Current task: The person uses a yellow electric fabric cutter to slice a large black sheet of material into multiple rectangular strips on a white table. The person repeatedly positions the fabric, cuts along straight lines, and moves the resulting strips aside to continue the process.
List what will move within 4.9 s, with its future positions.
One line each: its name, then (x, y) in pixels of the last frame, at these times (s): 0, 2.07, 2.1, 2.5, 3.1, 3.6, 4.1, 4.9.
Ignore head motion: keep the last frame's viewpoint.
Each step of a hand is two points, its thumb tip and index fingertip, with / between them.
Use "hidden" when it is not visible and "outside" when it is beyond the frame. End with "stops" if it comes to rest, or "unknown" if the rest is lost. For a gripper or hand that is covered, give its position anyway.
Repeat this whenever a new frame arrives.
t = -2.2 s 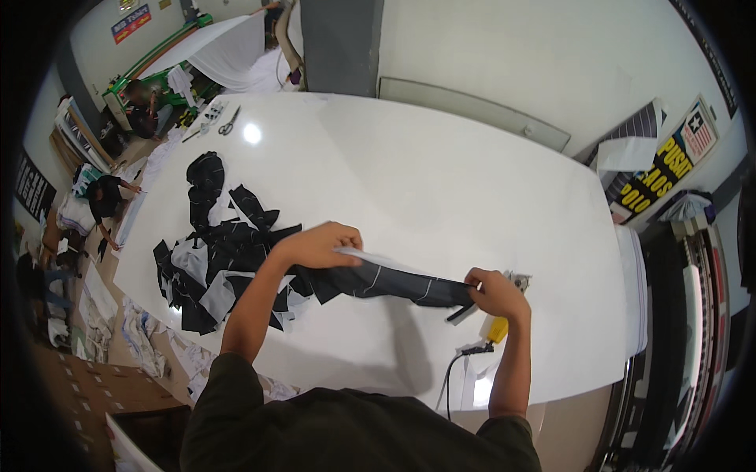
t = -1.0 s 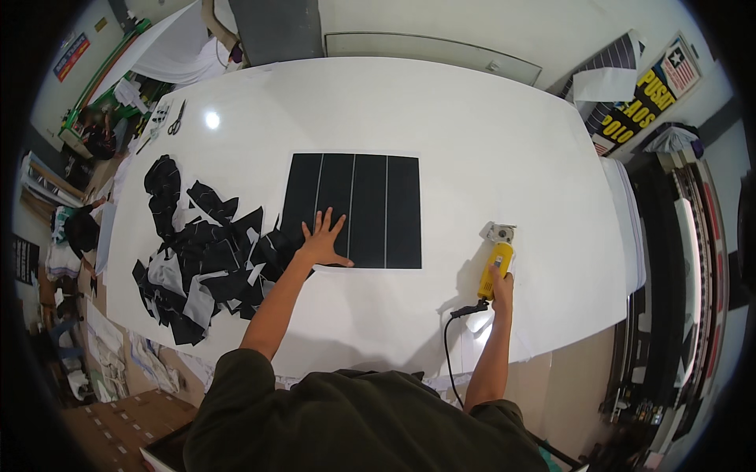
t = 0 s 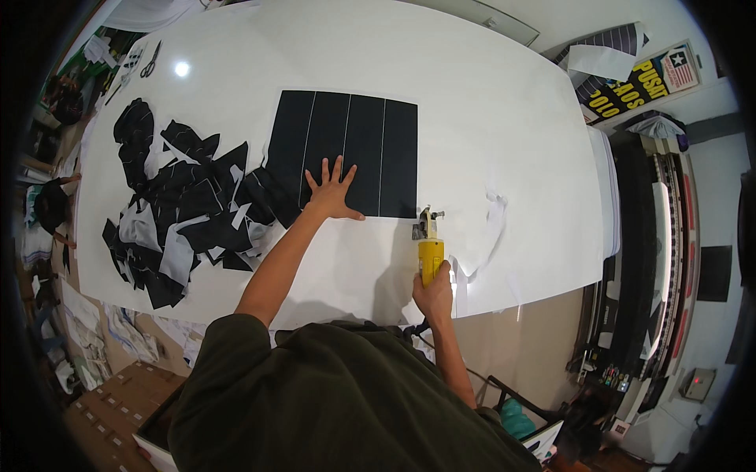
yellow electric fabric cutter: (430, 250) (430, 120) (429, 118) (439, 94) (503, 183) (443, 251) (445, 287) (420, 247)
black fabric sheet with white lines: (345, 153) (345, 153) (345, 153) (344, 147) (411, 181) (355, 143) (343, 147) (343, 147)
right hand: (419, 276)/(440, 263) (425, 145)/(445, 139) (425, 143)/(444, 137) (434, 115)/(455, 111) (490, 210)/(506, 205) (435, 282)/(456, 265) (430, 311)/(454, 298) (412, 273)/(432, 261)

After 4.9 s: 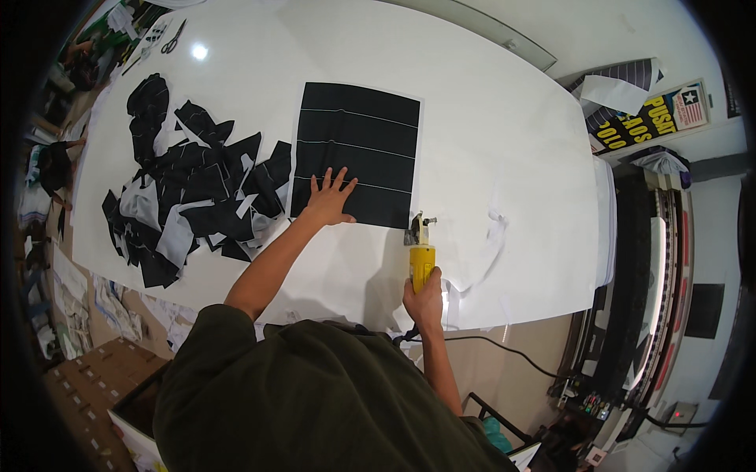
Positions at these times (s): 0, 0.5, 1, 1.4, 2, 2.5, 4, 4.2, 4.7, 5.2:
yellow electric fabric cutter: (422, 257) (422, 246) (429, 201) (432, 166) (434, 124) (449, 117) (431, 250) (437, 247) (439, 229) (437, 217)
black fabric sheet with white lines: (357, 151) (357, 151) (357, 151) (357, 151) (357, 151) (357, 151) (339, 144) stops
right hand: (410, 283)/(430, 273) (411, 271)/(430, 264) (418, 226)/(436, 220) (422, 188)/(441, 184) (424, 143)/(444, 140) (442, 134)/(462, 133) (428, 275)/(448, 257) (433, 272)/(451, 255) (435, 253)/(453, 237) (434, 240)/(450, 227)

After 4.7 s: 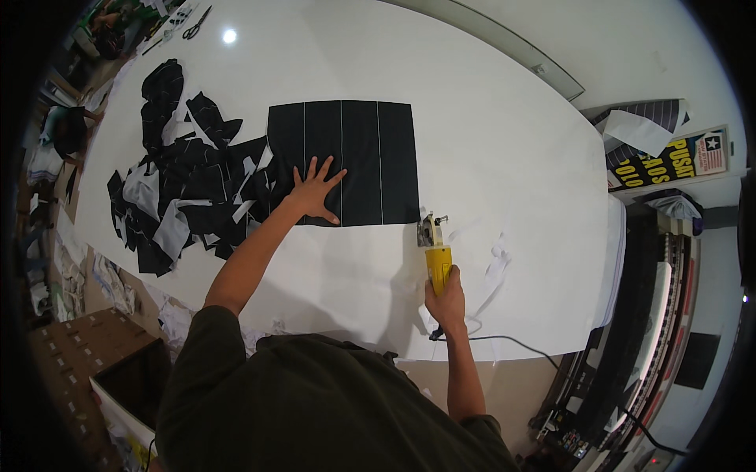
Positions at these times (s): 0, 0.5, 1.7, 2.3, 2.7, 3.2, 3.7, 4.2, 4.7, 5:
yellow electric fabric cutter: (437, 258) (437, 246) (435, 162) (430, 125) (443, 114) (509, 247) (472, 262) (403, 292) (397, 279) (395, 279)
black fabric sheet with white lines: (343, 162) (343, 162) (343, 162) (343, 162) (343, 162) (424, 193) (402, 145) (367, 150) stops
right hand: (430, 283)/(450, 268) (431, 270)/(449, 258) (430, 185)/(449, 176) (425, 147)/(443, 140) (438, 134)/(457, 130) (498, 263)/(513, 262) (460, 287)/(480, 278) (392, 317)/(418, 304) (379, 300)/(404, 295) (376, 297)/(401, 295)

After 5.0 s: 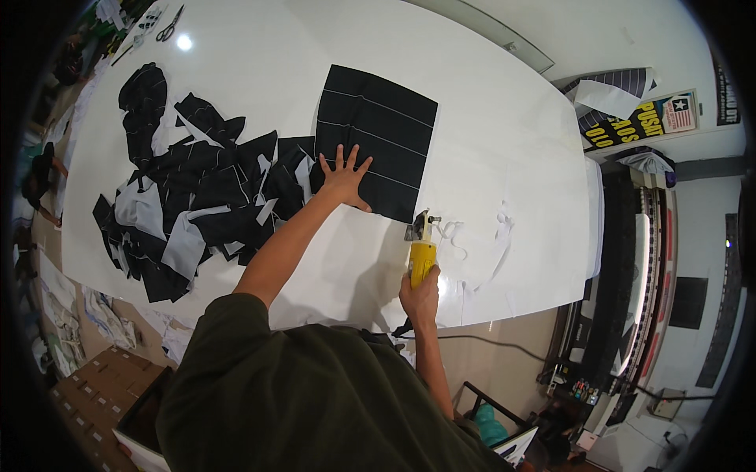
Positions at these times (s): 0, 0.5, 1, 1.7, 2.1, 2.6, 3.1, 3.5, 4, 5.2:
yellow electric fabric cutter: (422, 255) (429, 230) (437, 190) (449, 139) (453, 114) (472, 173) (486, 272) (483, 281) (523, 327) (445, 292)
black fabric sheet with white lines: (372, 139) (372, 139) (372, 139) (372, 139) (372, 139) (374, 166) (424, 144) (451, 188) stops
right hand: (407, 275)/(429, 268) (414, 252)/(433, 249) (425, 210)/(444, 208) (437, 155)/(456, 155) (442, 128)/(462, 128) (463, 186)/(479, 187) (475, 284)/(483, 285) (475, 291)/(483, 291) (513, 335)/(518, 335) (439, 317)/(458, 302)

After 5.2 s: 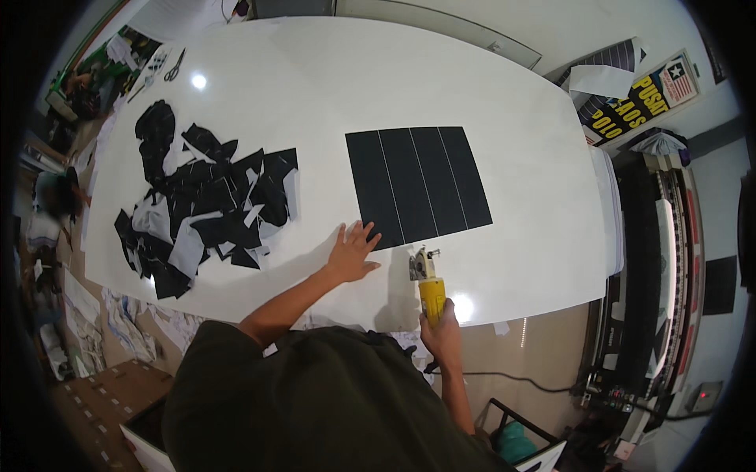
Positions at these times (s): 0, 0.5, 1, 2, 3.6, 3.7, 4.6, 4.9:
yellow electric fabric cutter: (430, 290) (419, 275) (420, 264) (408, 198) (400, 133) (403, 135) (454, 277) (452, 267)
black rectangular fabric strip: hidden hidden hidden hidden (358, 188) (346, 187) (302, 182) (302, 182)
left hand: (378, 267)/(377, 235) (367, 276)/(372, 247) (368, 276)/(373, 247) (373, 275)/(375, 248) (353, 205)/(341, 175) (344, 203)/(331, 172) (400, 242)/(395, 196) unknown
right hand: (425, 316)/(446, 301) (415, 300)/(433, 282) (416, 290)/(434, 272) (406, 223)/(423, 209) (398, 155)/(418, 146) (400, 155)/(420, 146) (448, 301)/(466, 284) (448, 291)/(464, 274)

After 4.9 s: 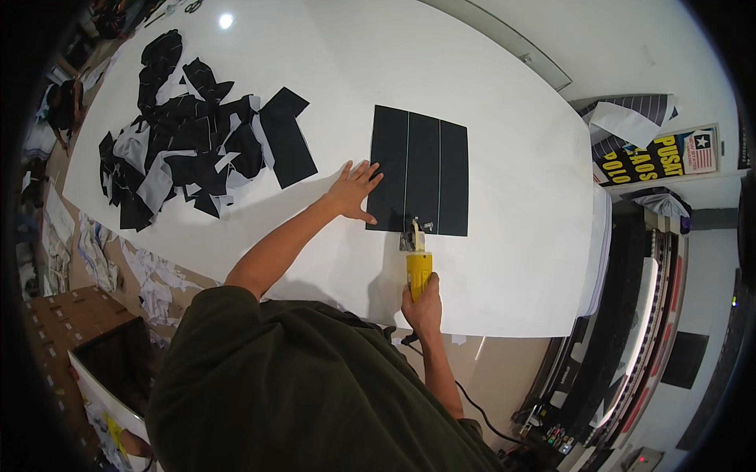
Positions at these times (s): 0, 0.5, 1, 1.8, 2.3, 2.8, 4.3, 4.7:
yellow electric fabric cutter: (419, 264) (420, 245) (423, 206) (426, 152) (425, 136) (435, 115) (425, 279) (430, 266)
black rectangular fabric strip: hidden hidden hidden hidden hidden (365, 158) (276, 142) (276, 142)
right hand: (408, 288)/(430, 275) (409, 269)/(431, 257) (413, 231)/(433, 221) (416, 176)/(436, 169) (416, 157)/(436, 151) (427, 132)/(449, 130) (413, 302)/(436, 290) (417, 288)/(437, 279)

